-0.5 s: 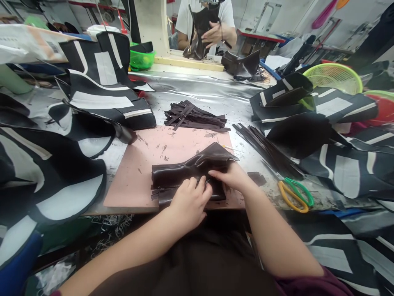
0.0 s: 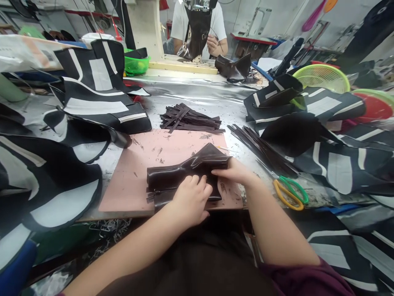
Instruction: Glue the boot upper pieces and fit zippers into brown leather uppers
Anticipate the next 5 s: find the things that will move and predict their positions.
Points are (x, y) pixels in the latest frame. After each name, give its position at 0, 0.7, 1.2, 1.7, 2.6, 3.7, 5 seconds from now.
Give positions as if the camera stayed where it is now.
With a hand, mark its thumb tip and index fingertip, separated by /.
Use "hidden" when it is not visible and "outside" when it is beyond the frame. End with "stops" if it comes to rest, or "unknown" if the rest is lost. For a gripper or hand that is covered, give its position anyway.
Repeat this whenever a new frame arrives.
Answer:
white marking pen with yellow band: hidden hidden hidden hidden (191, 187) (192, 186) (197, 182)
left hand: (209, 212)/(206, 189) (211, 211)/(208, 187) (182, 207)/(186, 195) (169, 212)/(180, 202) stops
right hand: (210, 172)/(206, 160) (214, 169)/(207, 155) (227, 158)/(230, 156) unknown

